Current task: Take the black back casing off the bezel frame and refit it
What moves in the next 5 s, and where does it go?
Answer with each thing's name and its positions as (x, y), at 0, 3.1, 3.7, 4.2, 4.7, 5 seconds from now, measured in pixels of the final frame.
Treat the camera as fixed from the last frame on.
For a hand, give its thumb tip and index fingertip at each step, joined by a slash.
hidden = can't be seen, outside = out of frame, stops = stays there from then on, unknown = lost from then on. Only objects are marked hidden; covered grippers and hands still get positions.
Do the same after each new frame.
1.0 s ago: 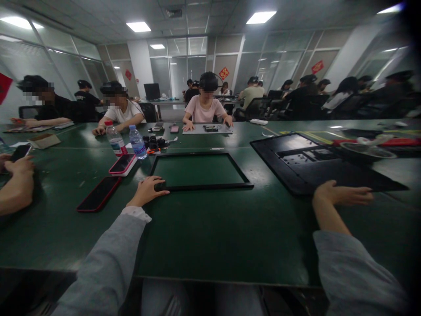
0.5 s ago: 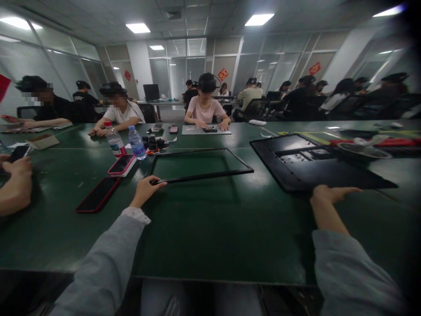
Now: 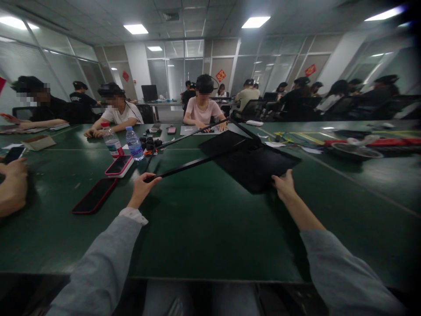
black monitor bezel frame: (199, 147) (195, 167) stops
black monitor back casing: (249, 159) (192, 166) stops
smartphone in red case: (96, 196) (104, 186) (114, 184) (126, 178) (124, 184) (121, 179)
left hand: (161, 178)/(155, 177) (114, 187)/(93, 186) (124, 187)/(104, 183) (141, 185)/(122, 176) (141, 186)/(123, 176) (134, 186)/(115, 178)
right hand: (265, 175)/(281, 164) (241, 172)/(248, 161) (153, 184)/(152, 176) (139, 173)/(135, 176) (139, 174)/(137, 178) (148, 174)/(144, 179)

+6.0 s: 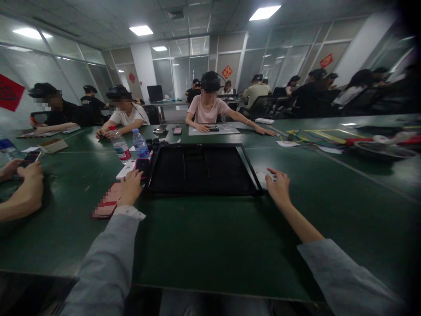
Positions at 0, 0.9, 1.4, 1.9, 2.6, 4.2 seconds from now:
smartphone in pink case: (142, 169) (140, 162) (126, 169) stops
left hand: (138, 183)/(143, 172) (130, 172)/(131, 166) (128, 180)/(122, 174) (93, 204)/(99, 195) (99, 210)/(105, 200) (106, 192)/(115, 185)
right hand: (267, 174)/(266, 169) (261, 176)/(259, 172) (259, 176)/(257, 173) (259, 178)/(256, 174) (262, 178)/(262, 173) (263, 179)/(261, 177)

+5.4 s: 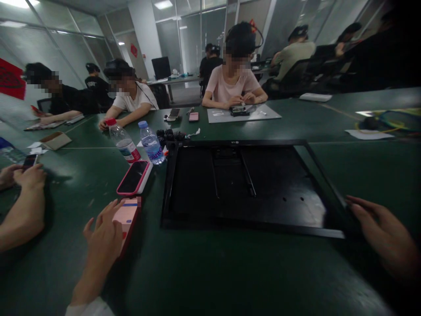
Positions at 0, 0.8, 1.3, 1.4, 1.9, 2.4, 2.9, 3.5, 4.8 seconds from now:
black monitor bezel frame: (249, 186) (244, 184) (246, 184) (245, 183) (245, 183) (241, 178) (231, 182) stops
left hand: (116, 219)/(123, 203) (161, 218)/(147, 204) (163, 226)/(149, 214) (162, 226)/(149, 213) (168, 212)/(158, 199) (171, 200)/(165, 190) (166, 204)/(162, 192) (167, 195)/(164, 188) (173, 196)/(159, 184)
right hand: (354, 207)/(346, 198) (329, 201)/(328, 185) (328, 200)/(328, 185) (328, 201)/(329, 185) (331, 200)/(328, 185) (337, 195)/(330, 178) (323, 193)/(316, 178) (317, 191)/(312, 175) (317, 197)/(313, 180)

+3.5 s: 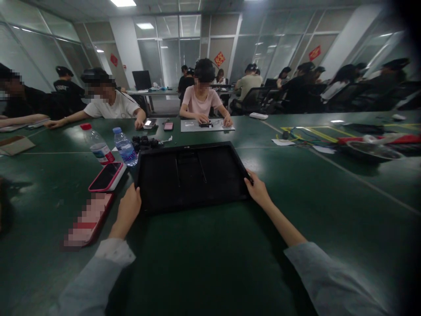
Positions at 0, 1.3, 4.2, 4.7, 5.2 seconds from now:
black monitor bezel frame: (192, 176) (193, 175) hidden (270, 143) (205, 169)
black monitor back casing: (192, 177) (193, 176) hidden (302, 168) (302, 168)
left hand: (138, 187)/(136, 182) (143, 187)/(132, 179) (163, 197)/(160, 184) (158, 192)/(152, 180) (141, 185)/(137, 175)

